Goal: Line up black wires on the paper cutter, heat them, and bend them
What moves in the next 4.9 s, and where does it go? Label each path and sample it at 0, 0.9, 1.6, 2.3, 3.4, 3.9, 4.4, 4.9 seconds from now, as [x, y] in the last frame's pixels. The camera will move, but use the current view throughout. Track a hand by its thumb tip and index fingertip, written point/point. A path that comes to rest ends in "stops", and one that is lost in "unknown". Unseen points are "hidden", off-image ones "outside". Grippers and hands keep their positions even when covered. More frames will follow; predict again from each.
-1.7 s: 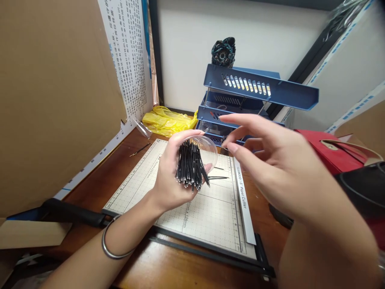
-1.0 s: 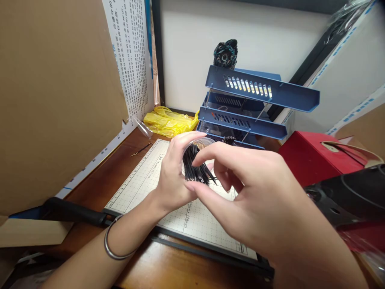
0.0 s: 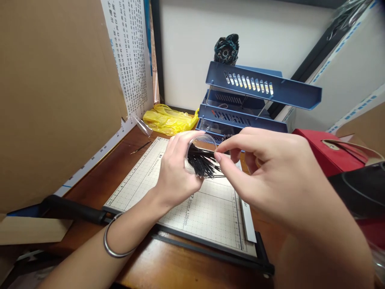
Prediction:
clear plastic cup of black wires: [202, 156] [205, 158] [201, 155] [192, 149] [201, 134] [205, 133] [203, 135] [203, 138]
left hand: [202, 162]/[207, 135] [206, 166]/[214, 141] [208, 164]/[208, 136] [201, 156]/[195, 131] [210, 143]/[198, 128] [211, 141]/[204, 129] [211, 144]/[199, 120] [206, 160]/[207, 156]
right hand: [224, 156]/[219, 161] [229, 152]/[223, 162] [236, 138]/[231, 150] [232, 152]/[230, 156] [236, 151]/[240, 163] unknown

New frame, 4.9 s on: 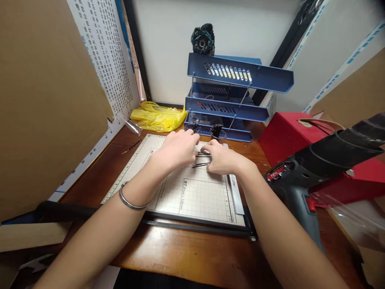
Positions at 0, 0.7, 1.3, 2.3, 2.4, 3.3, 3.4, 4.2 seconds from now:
small bunch of black wires: [202, 159] [202, 175] [213, 176] [223, 176] [223, 176] [225, 181] stops
left hand: [194, 150]/[195, 147] [210, 172]/[196, 172] [205, 184]/[207, 181] [234, 214]/[220, 177] [236, 215]/[221, 177] [234, 216]/[225, 178] [234, 215]/[224, 176] [236, 210]/[224, 175]
right hand: [213, 167]/[202, 157] [216, 160]/[221, 170] [224, 167]/[222, 165] [227, 167]/[227, 155] [229, 165]/[227, 155] [231, 166]/[225, 157] [231, 165]/[225, 157] [230, 171]/[222, 156]

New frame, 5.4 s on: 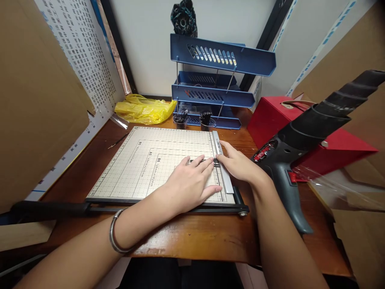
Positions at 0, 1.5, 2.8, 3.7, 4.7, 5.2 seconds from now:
left hand: [222, 188]/[214, 163] [224, 191]/[214, 164] [218, 180]/[212, 159] [223, 184]/[209, 169] [223, 195]/[211, 164] [223, 192]/[212, 164]
right hand: [217, 154]/[215, 141] [214, 156]/[210, 142] [219, 151]/[217, 143] [216, 165]/[214, 162] [216, 158]/[216, 158] [219, 158]/[219, 163]

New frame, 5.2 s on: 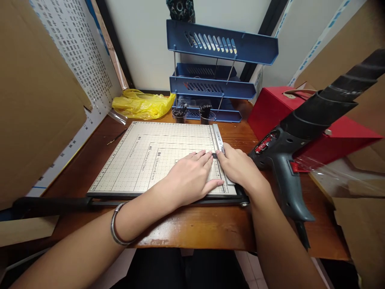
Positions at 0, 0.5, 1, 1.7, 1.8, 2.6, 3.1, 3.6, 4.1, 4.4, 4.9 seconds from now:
left hand: [225, 183]/[213, 156] [221, 179]/[214, 156] [228, 186]/[214, 155] [228, 192]/[215, 156] [227, 189]/[214, 157] [227, 194]/[214, 162] [225, 194]/[213, 162] [224, 192]/[214, 162] [223, 191]/[214, 163] [224, 192]/[214, 162] [223, 180]/[213, 158]
right hand: [220, 150]/[220, 155] [217, 150]/[218, 151] [218, 150]/[218, 152] [220, 150]/[220, 154] [221, 148]/[219, 154] [221, 149]/[218, 157] [221, 150]/[217, 157] [222, 150]/[217, 157] [222, 151]/[218, 158] [219, 153]/[220, 163] [220, 156]/[221, 164]

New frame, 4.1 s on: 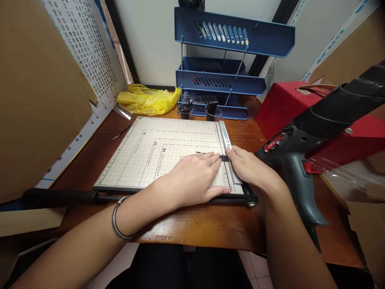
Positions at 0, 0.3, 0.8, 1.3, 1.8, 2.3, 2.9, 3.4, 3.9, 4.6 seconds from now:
small bunch of black wires: [223, 158] [221, 158] [221, 159] [220, 159] [220, 158] [220, 158] [220, 157] [219, 158] [219, 158] [213, 159]
left hand: [229, 190]/[220, 161] [231, 191]/[220, 160] [230, 179]/[219, 156] [235, 190]/[218, 156] [237, 199]/[219, 158] [239, 204]/[220, 159] [236, 196]/[220, 157] [236, 198]/[219, 158] [236, 201]/[219, 159] [223, 182]/[207, 150]
right hand: [229, 149]/[224, 156] [225, 151]/[226, 161] [226, 154]/[226, 162] [226, 152]/[227, 162] [225, 153]/[224, 155] [225, 151]/[223, 150] [225, 152]/[222, 151] [224, 153]/[222, 152] stops

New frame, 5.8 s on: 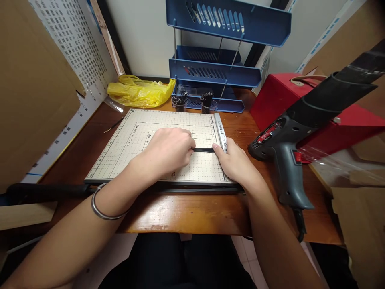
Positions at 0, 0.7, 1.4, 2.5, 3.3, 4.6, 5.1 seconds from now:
left hand: [190, 148]/[191, 151] [187, 145]/[186, 149] [187, 146]/[181, 154] [186, 149]/[180, 157] [186, 149]/[181, 158] [186, 147]/[181, 152] [198, 144]/[194, 146]

